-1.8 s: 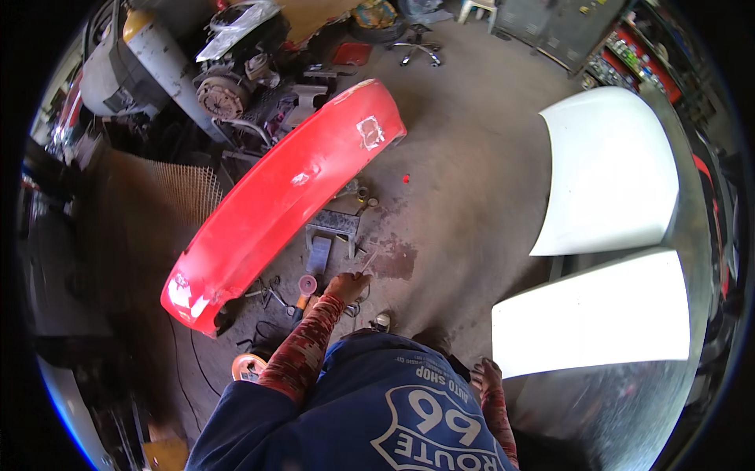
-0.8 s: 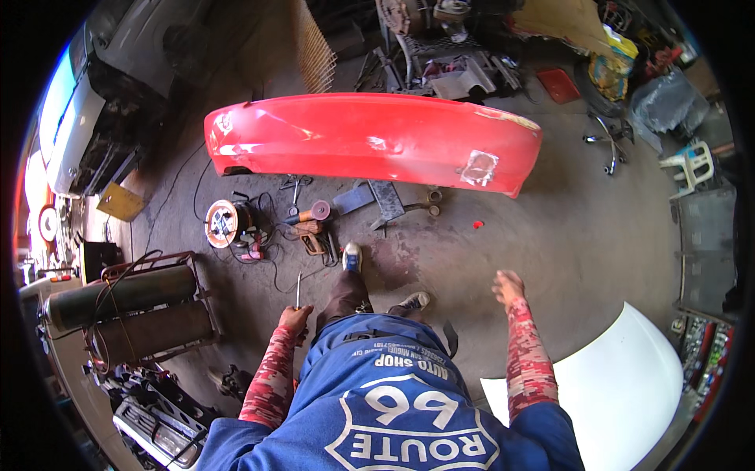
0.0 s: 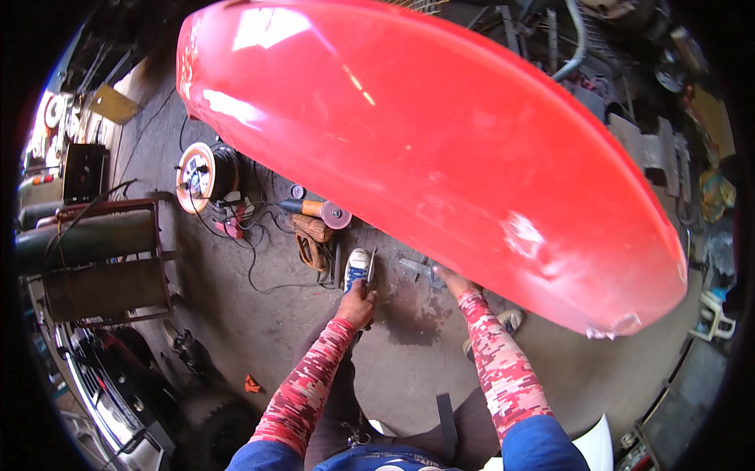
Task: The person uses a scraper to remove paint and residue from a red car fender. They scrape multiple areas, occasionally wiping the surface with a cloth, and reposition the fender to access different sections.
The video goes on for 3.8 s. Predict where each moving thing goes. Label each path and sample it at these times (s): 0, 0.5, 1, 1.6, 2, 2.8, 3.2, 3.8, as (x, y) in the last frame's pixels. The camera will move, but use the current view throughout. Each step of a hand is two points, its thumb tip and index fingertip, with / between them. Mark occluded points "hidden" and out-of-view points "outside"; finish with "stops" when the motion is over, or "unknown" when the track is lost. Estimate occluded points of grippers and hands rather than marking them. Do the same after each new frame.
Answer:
metal scraper tool with amber handle: (369, 276) (377, 252) (393, 266) (424, 283) (477, 303) (513, 344) (561, 333) (563, 328)
low gray metal stool: (422, 271) (412, 278) (434, 342) (426, 347) (445, 332) hidden hidden hidden
left hand: (373, 293)/(362, 283) (388, 260)/(380, 254) (401, 259)/(396, 258) (439, 314)/(439, 305) (459, 307)/(462, 296) (501, 361)/(509, 341) (544, 344)/(568, 325) (545, 341)/(563, 323)
right hand: (439, 267)/(466, 245) (431, 264)/(458, 237) (426, 372)/(438, 341) (420, 342)/(421, 334) (459, 289)/(460, 282) (585, 321)/(571, 293) (592, 308)/(574, 279) (583, 321)/(579, 297)

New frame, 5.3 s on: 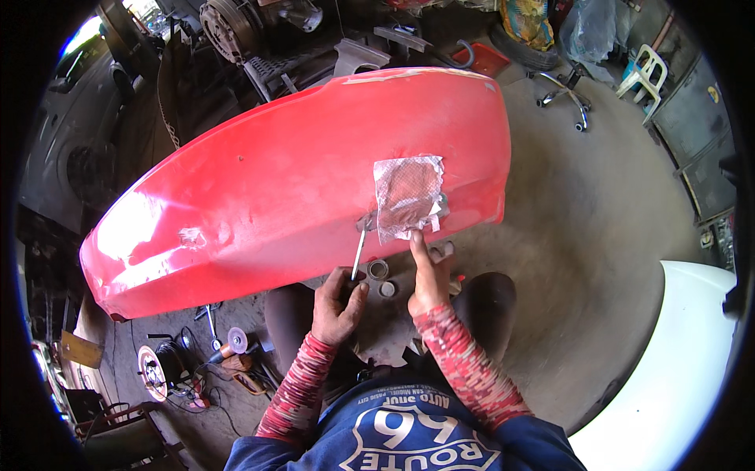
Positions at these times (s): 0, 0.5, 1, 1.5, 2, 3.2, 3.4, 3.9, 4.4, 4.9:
metal scraper tool with amber handle: (355, 268) (364, 274) (377, 282) (378, 284) (381, 285) (388, 286) (390, 288) (396, 294) (397, 301) (401, 298)
left hand: (360, 284)/(361, 275) (371, 291)/(366, 281) (381, 297)/(377, 281) (385, 299)/(379, 283) (388, 300)/(381, 284) (392, 300)/(385, 289) (394, 301)/(387, 290) (398, 308)/(389, 297) (401, 315)/(394, 295) (402, 314)/(392, 299)
right hand: (415, 232)/(434, 235) (413, 215)/(434, 223) (411, 209)/(432, 217) (397, 218)/(431, 188) (397, 214)/(428, 181) (407, 214)/(416, 174) (396, 221)/(403, 176) (419, 237)/(442, 202) (391, 233)/(406, 182) (416, 230)/(435, 185)

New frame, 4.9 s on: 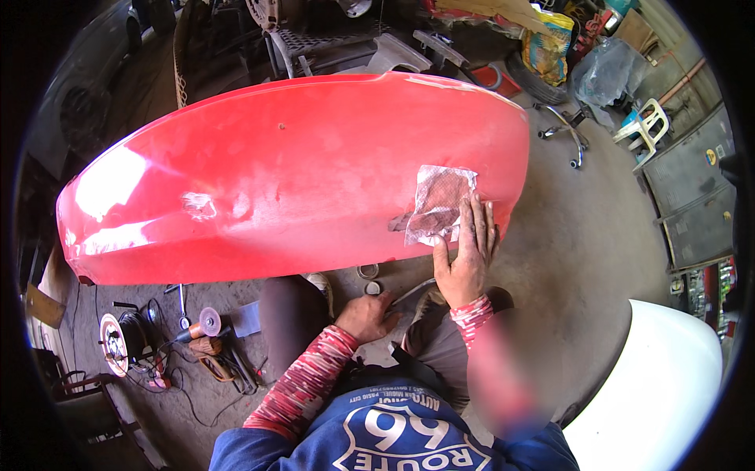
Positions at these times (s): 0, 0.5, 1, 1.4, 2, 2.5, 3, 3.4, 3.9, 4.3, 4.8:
metal scraper tool with amber handle: (399, 301) (388, 304) hidden hidden hidden hidden (382, 322) (354, 333) (357, 334) (341, 325) (345, 331)
left hand: (399, 317)/(389, 301) (390, 316)/(378, 304) (368, 336)/(364, 329) (357, 344)/(356, 335) (367, 339)/(366, 325) (372, 332)/(371, 329) (379, 337)/(379, 321) (344, 356)/(361, 343) (349, 351)/(367, 342) (339, 344)/(359, 333) (338, 351)/(357, 341)
right hand: (436, 237)/(464, 198) (434, 264)/(423, 263) (394, 233)/(380, 224) (387, 248)/(371, 240) (399, 256)/(378, 247) (441, 236)/(418, 221) (497, 238)/(469, 222) (491, 239)/(468, 229) (463, 271)/(460, 266) (470, 263)/(482, 246) (435, 232)/(455, 207)

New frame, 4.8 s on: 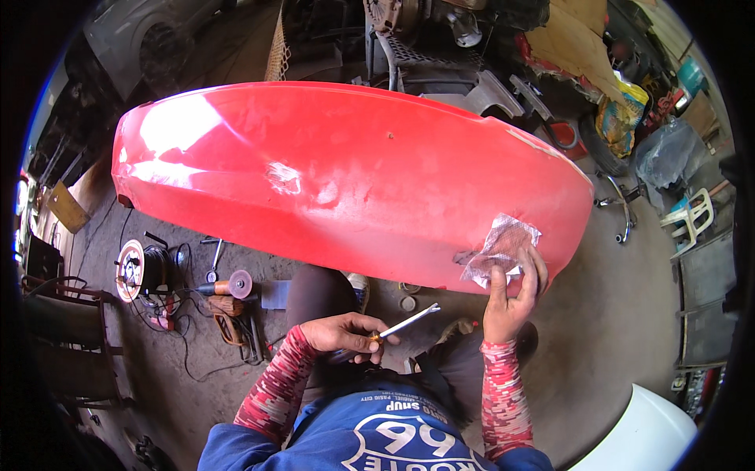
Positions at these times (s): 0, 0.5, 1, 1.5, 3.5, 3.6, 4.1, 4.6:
metal scraper tool with amber handle: (388, 332) (390, 333) (389, 330) (368, 295) (365, 309) (365, 308) (362, 301) (369, 302)
left hand: (377, 348)/(395, 344) (381, 348)/(398, 345) (378, 342)/(399, 338) (356, 309)/(382, 297) (353, 323)/(382, 311) (353, 323)/(384, 309) (351, 313)/(383, 301) (361, 311)/(388, 297)
right hand: (499, 265)/(522, 249) (399, 164)/(397, 128) (402, 164)/(399, 126) (399, 168)/(394, 135) (452, 305)/(465, 304) (453, 304)/(466, 306) (478, 308)/(479, 296) (486, 303)/(485, 303)

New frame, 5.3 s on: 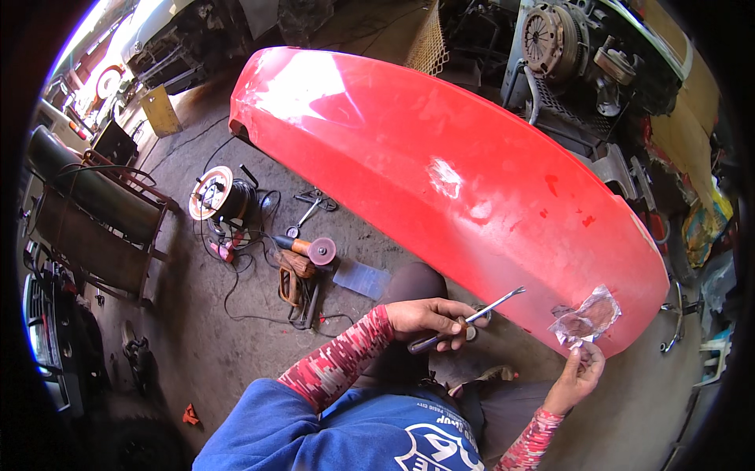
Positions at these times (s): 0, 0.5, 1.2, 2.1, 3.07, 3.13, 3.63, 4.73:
metal scraper tool with amber handle: (468, 320) (460, 306) (300, 293) (238, 304) (284, 174) (280, 174) (276, 161) (267, 154)
left hand: (463, 328)/(484, 325) (446, 314)/(477, 300) (300, 305)/(305, 296) (242, 324)/(244, 303) (285, 192)/(278, 170) (282, 196)/(276, 171) (283, 193)/(276, 168) (271, 168)/(269, 155)
right hand: (577, 350)/(585, 344) (583, 348)/(587, 342) (538, 148)/(558, 134) (544, 150)/(566, 148) (439, 103)/(468, 86) (410, 90)/(445, 75) (385, 69)/(432, 56) (393, 68)/(436, 61)

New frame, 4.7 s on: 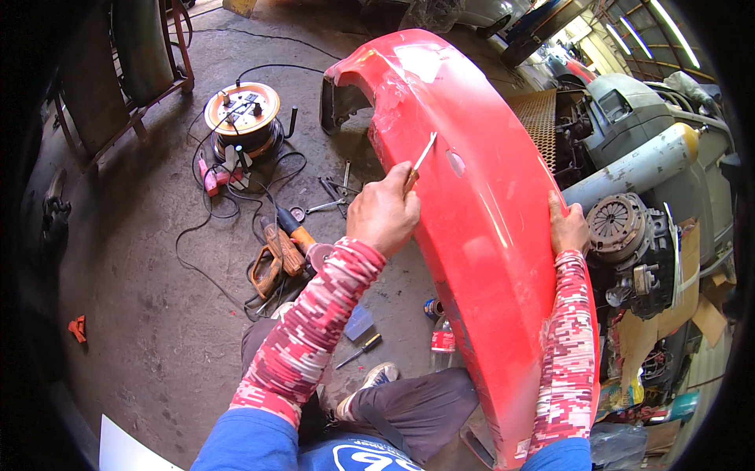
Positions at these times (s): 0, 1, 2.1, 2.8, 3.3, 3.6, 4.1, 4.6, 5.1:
metal scraper tool with amber handle: (414, 172) (436, 187) (427, 190) (433, 183) (446, 225) (447, 255) (452, 249) (442, 238) (446, 247)
left hand: (412, 194)/(408, 171) (424, 204)/(427, 186) (421, 205)/(423, 183) (425, 215)/(427, 185) (430, 266)/(439, 221) (430, 302)/(444, 253) (437, 287)/(447, 244) (433, 260)/(439, 230) (428, 281)/(437, 244)
right hand: (551, 194)/(571, 211) (548, 188)/(566, 200) (546, 193)/(566, 193) (438, 177)/(489, 137) (520, 157)/(543, 170) (529, 180)/(549, 191) (536, 181)/(553, 187) (532, 180)/(549, 179) (531, 182)/(549, 180)

